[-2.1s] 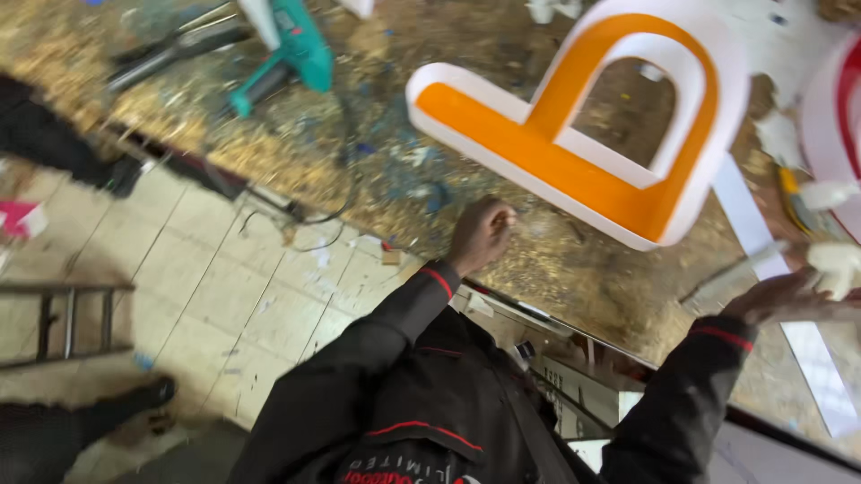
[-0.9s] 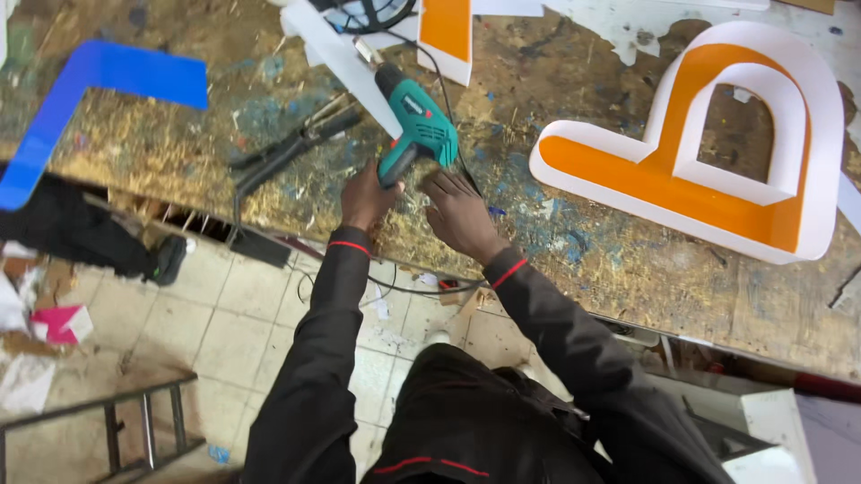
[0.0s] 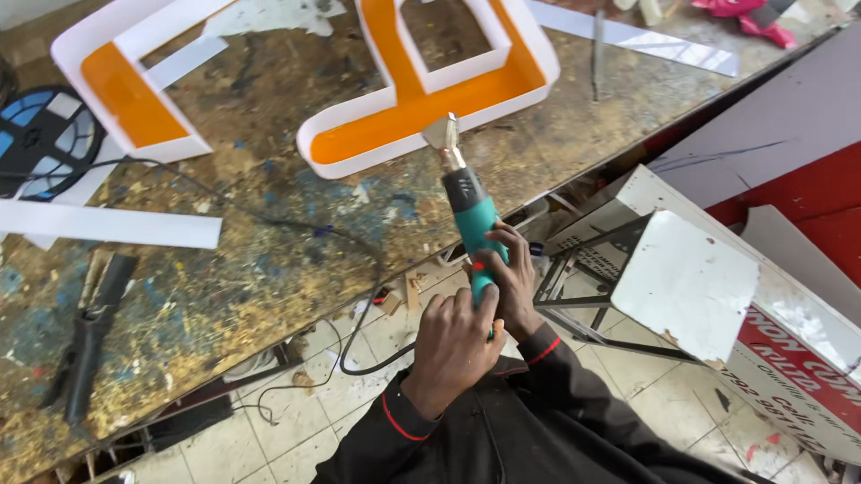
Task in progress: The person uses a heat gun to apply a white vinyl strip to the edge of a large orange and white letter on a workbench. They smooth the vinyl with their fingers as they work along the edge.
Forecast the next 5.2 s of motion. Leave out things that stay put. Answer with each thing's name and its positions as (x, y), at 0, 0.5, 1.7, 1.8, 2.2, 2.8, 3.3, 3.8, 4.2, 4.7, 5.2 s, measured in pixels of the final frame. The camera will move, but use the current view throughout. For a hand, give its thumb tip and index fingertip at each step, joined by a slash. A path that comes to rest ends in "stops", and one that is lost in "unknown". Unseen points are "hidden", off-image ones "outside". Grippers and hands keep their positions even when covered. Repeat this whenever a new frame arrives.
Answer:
teal heat gun: (475, 222) (604, 224) (612, 156) (609, 157) (609, 156) (603, 156) (604, 157) (557, 158) (544, 159) (598, 167) (667, 130)
orange and white letter P: (437, 67) (437, 67) (437, 67) (437, 67) (435, 69) (414, 57) (396, 64) (368, 59) (393, 93) stops
left hand: (502, 317)/(489, 285) (634, 304)/(601, 266) (425, 158)/(423, 160) (403, 156)/(400, 156) (354, 152)/(320, 149) (374, 107)/(363, 76) (498, 115)/(495, 116) (398, 138)/(393, 128) (388, 163)/(390, 156) (399, 168)/(390, 162) (412, 177)/(401, 173)
right hand: (462, 266)/(472, 259) (553, 258)/(569, 248) (595, 207)/(602, 192) (594, 204)/(600, 189) (593, 203)/(598, 188) (590, 204)/(591, 193) (588, 204)/(588, 193) (557, 208)/(551, 196) (543, 213)/(539, 195) (588, 208)/(584, 194) (648, 195)/(635, 180)

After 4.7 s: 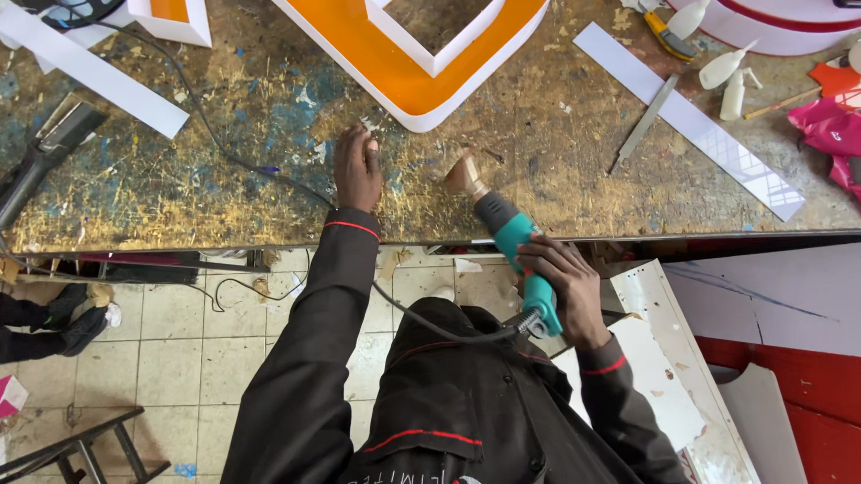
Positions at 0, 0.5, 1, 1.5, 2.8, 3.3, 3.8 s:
teal heat gun: (515, 238) (578, 231) (517, 242) (623, 233) (502, 201) (497, 202) (499, 215)
left hand: (372, 144)/(369, 135) (380, 159)/(376, 150) (379, 157)/(373, 139) (388, 158)/(375, 144) (357, 128)/(357, 112) (393, 121)/(376, 91) (393, 125)/(382, 101)
right hand: (513, 273)/(517, 257) (571, 292)/(562, 270) (519, 290)/(504, 266) (606, 277)/(601, 257) (488, 240)/(487, 228) (484, 242)/(491, 233) (497, 252)/(506, 225)

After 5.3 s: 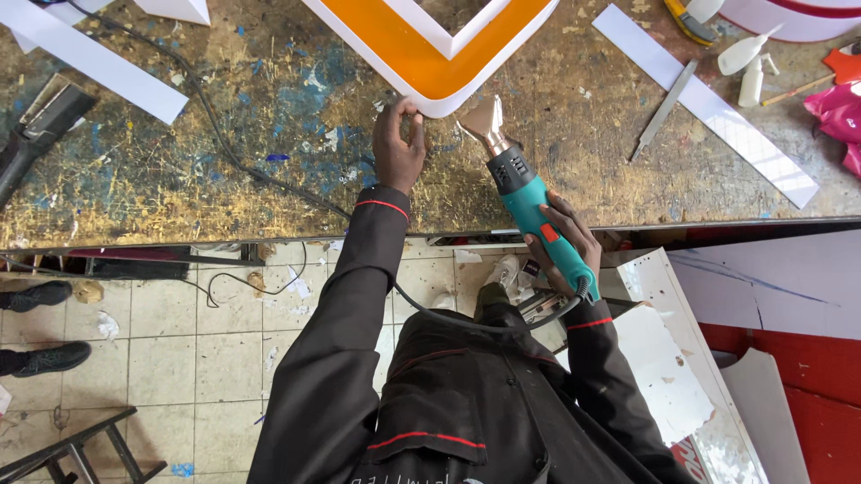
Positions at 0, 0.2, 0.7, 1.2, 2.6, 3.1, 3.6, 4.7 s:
left hand: (413, 114)/(409, 94) (417, 113)/(418, 107) (411, 112)/(410, 102) (410, 112)/(412, 103) (419, 113)/(421, 116) stops

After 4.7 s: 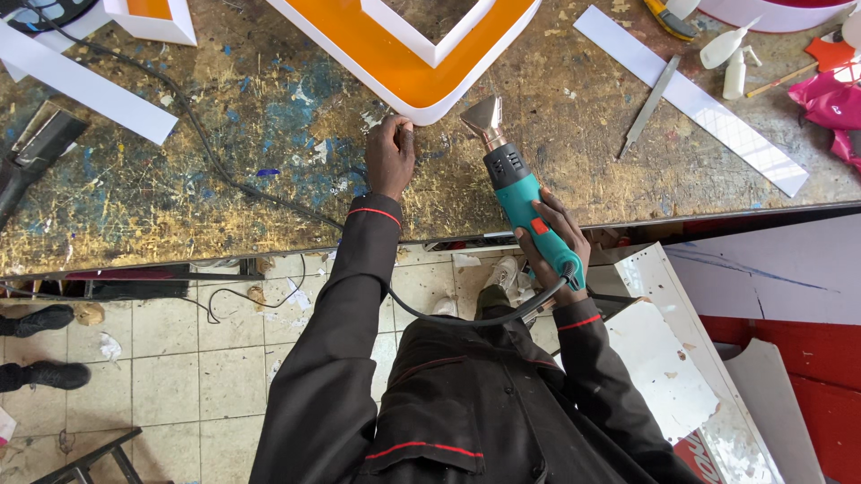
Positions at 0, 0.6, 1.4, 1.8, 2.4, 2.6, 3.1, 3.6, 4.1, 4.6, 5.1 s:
teal heat gun: (518, 199) (515, 198) (514, 198) (513, 199) (530, 235) (530, 195) (512, 210) (516, 202) stops
left hand: (406, 124)/(408, 123) (403, 123)/(393, 101) (378, 134)/(393, 145) (388, 119)/(405, 135) (395, 119)/(406, 123) (406, 122)/(411, 117) (394, 120)/(385, 96) (406, 122)/(407, 104) (405, 127)/(406, 115) (411, 123)/(390, 101) (429, 131)/(380, 95)
right hand: (519, 230)/(533, 202) (517, 229)/(531, 201) (519, 231)/(529, 203) (518, 235)/(526, 207) (543, 281)/(526, 258) (538, 245)/(518, 223) (513, 248)/(518, 228) (515, 233)/(526, 211) (519, 234)/(532, 211) stops

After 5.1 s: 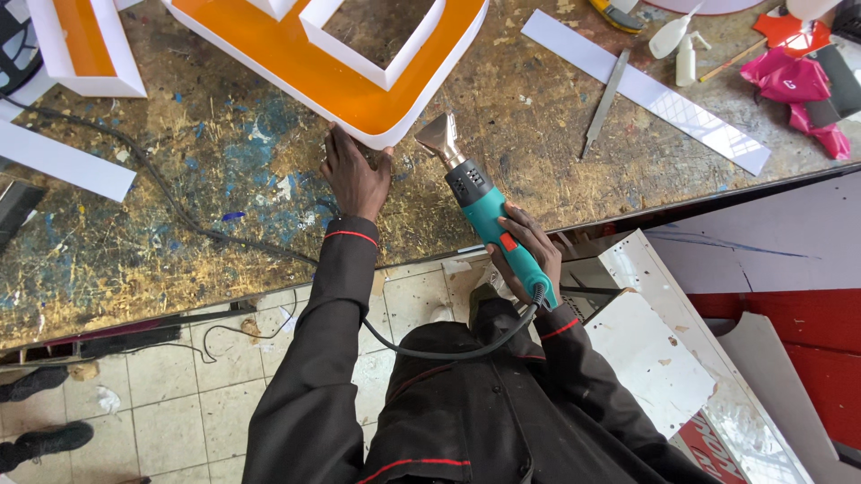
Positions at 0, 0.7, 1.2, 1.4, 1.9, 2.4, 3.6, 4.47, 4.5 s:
left hand: (391, 150)/(336, 122) (368, 152)/(340, 125) (364, 152)/(346, 129) (364, 153)/(349, 131) (363, 154)/(353, 134) (363, 152)/(354, 135) stops

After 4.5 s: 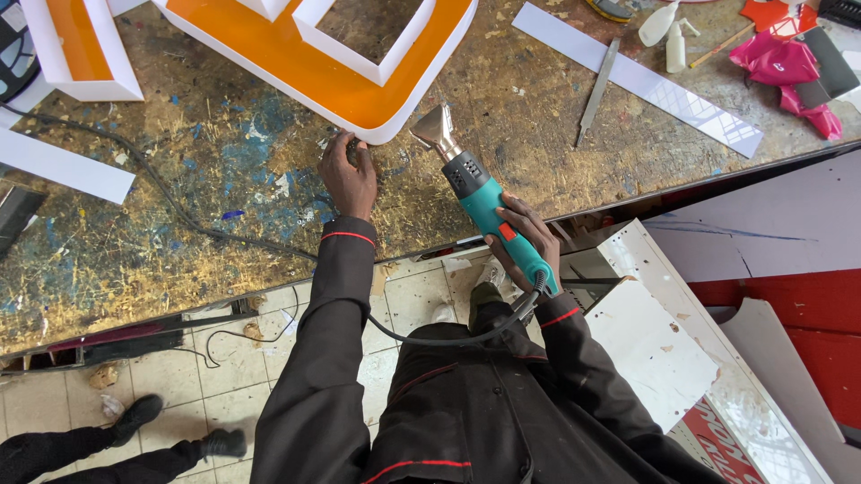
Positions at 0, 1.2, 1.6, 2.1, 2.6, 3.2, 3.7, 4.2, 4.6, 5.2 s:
left hand: (358, 144)/(354, 135) (360, 144)/(357, 136) (359, 144)/(358, 138) (360, 144)/(357, 137) (355, 137)/(357, 136) (344, 140)/(340, 125) (332, 140)/(328, 124) (338, 140)/(328, 127) stops

